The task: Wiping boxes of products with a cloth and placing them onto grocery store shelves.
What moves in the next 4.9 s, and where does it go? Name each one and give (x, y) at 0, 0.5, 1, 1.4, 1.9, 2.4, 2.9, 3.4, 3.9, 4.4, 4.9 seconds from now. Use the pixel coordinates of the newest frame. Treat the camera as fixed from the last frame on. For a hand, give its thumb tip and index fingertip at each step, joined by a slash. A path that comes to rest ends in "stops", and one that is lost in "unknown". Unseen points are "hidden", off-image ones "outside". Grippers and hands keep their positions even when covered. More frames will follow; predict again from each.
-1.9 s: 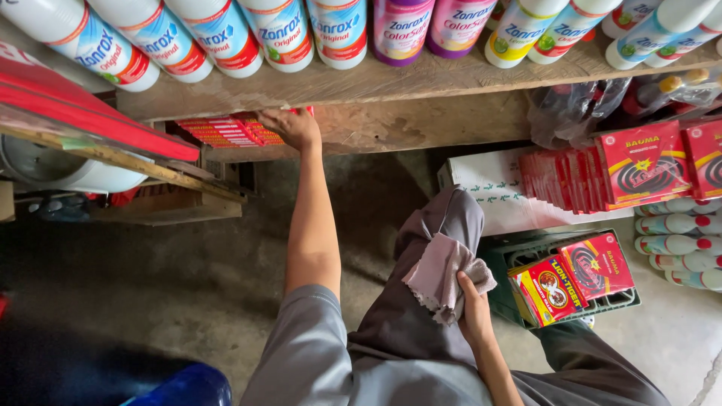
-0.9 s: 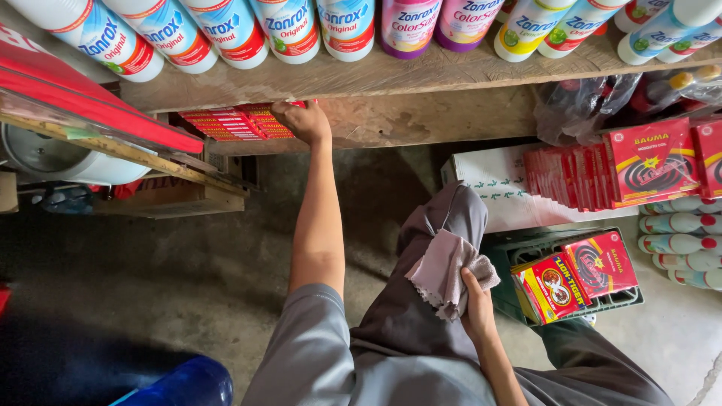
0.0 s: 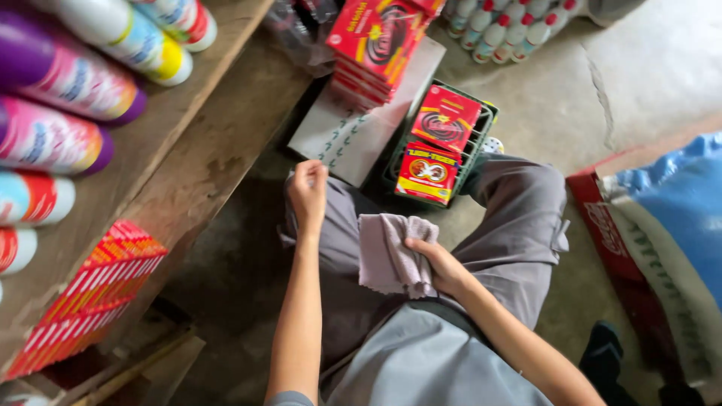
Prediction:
pale lilac cloth: (395, 255) (506, 244) (509, 246) (506, 243) (523, 204) (474, 167) (465, 154) (459, 146) (424, 153) (403, 199) (398, 211)
red Baoma mosquito coil box: (446, 117) (446, 117) (446, 117) (442, 117) (479, 105) (466, 152) (427, 166) (423, 185) (425, 202) (447, 201) (396, 178)
left hand: (322, 167)/(318, 164) (412, 139)/(406, 140) (427, 126)/(404, 115) (429, 133)/(404, 118) (451, 121)/(453, 108) (427, 160)/(461, 163) (381, 170)/(421, 163) (374, 184)/(420, 173) (370, 193)/(401, 181) (375, 215)/(391, 198) (337, 190)/(376, 178)
right hand: (409, 240)/(397, 238) (540, 242)/(521, 232) (555, 239)/(526, 223) (554, 238)/(523, 222) (552, 208)/(533, 195) (453, 203)/(473, 166) (446, 195)/(465, 153) (429, 192)/(445, 141) (406, 201)/(414, 144) (389, 254)/(385, 194) (396, 246)/(396, 197)

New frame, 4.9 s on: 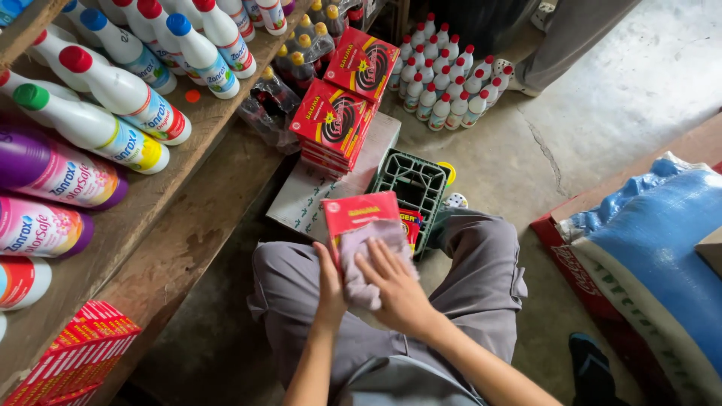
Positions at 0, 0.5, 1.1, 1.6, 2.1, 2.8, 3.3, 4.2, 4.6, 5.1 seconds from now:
pale lilac cloth: (370, 257) (393, 234) (423, 217) (424, 236) (446, 247) (392, 268) (406, 238) (369, 262) (400, 231) (404, 253)
red Baoma mosquito coil box: (364, 228) (352, 229) (377, 240) (418, 278) (403, 253) (396, 221) (357, 235) (364, 222) (355, 240) (348, 223)
left hand: (315, 244)/(351, 229) (314, 239)/(347, 226) (339, 242)/(369, 233) (413, 285)/(414, 252) (381, 269)/(381, 240) (378, 239)/(387, 222) (331, 233)/(367, 212) (353, 250)/(371, 228) (353, 251)/(360, 225) (358, 265)/(340, 238)
right hand: (373, 291)/(365, 245) (389, 276)/(385, 230) (409, 244)/(424, 206) (416, 240)/(422, 207) (446, 241)/(436, 236) (390, 300)/(384, 261) (403, 257)/(407, 219) (363, 298)/(358, 258) (393, 245)/(394, 208) (379, 261)/(387, 251)

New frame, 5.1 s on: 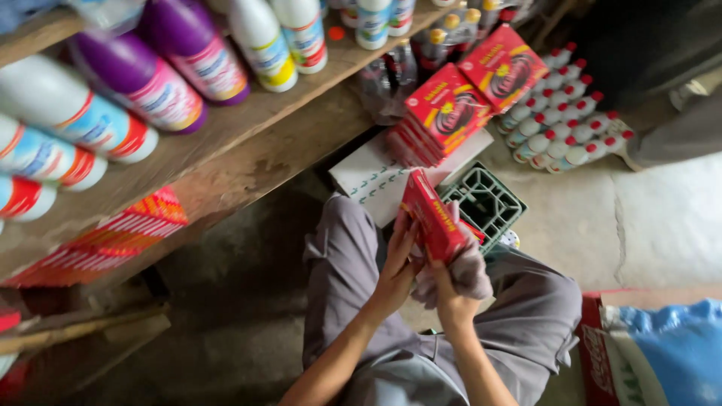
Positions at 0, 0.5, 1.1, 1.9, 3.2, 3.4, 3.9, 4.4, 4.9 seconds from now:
pale lilac cloth: (463, 268) (394, 242) (376, 292) (388, 291) (436, 321) (457, 316) (521, 265) (495, 236) (479, 245)
red Baoma mosquito coil box: (432, 217) (335, 229) (220, 207) (216, 207) (209, 189) stops
red and yellow Lion-Tiger box: (472, 231) (472, 231) (472, 231) (472, 231) (472, 231) (465, 241) (516, 241) (490, 253) (499, 225)
left hand: (411, 259)/(407, 226) (323, 255)/(320, 241) (222, 215)/(217, 216) (232, 214)/(208, 201) (446, 245)/(427, 230) (438, 245)/(421, 231) (453, 239)/(458, 226) (442, 219)/(467, 226) (432, 203)/(462, 208)
right hand: (434, 265)/(445, 259) (387, 234)/(385, 224) (388, 285)/(383, 279) (400, 285)/(395, 281) (454, 324)/(444, 320) (483, 317)/(467, 306) (509, 283)/(532, 260) (461, 258)/(484, 220) (451, 269)/(477, 236)

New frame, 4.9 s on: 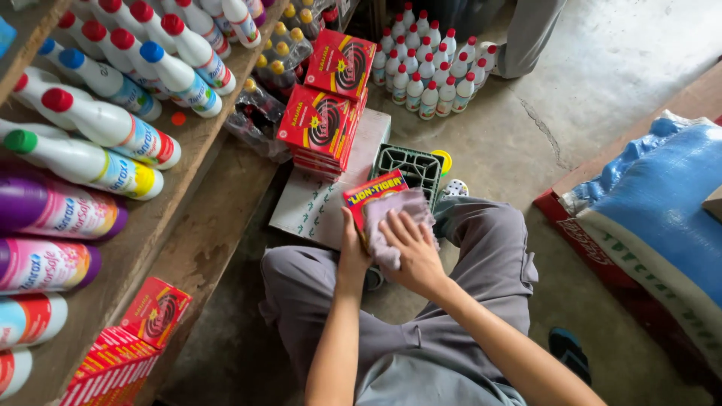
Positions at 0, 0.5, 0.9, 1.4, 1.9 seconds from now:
pale lilac cloth: (395, 223) (395, 191) (394, 227) (398, 194) (372, 234)
red and yellow Lion-Tiger box: (379, 206) (367, 215) (377, 213) (375, 228) (408, 234)
left hand: (341, 208)/(372, 195) (336, 204)/(367, 189) (342, 218)/(372, 203) (346, 211)/(376, 197) (342, 230)/(372, 215)
right hand: (385, 257)/(386, 217) (374, 221)/(377, 182) (383, 264)/(383, 222) (385, 219)/(387, 180) (367, 267)/(358, 226)

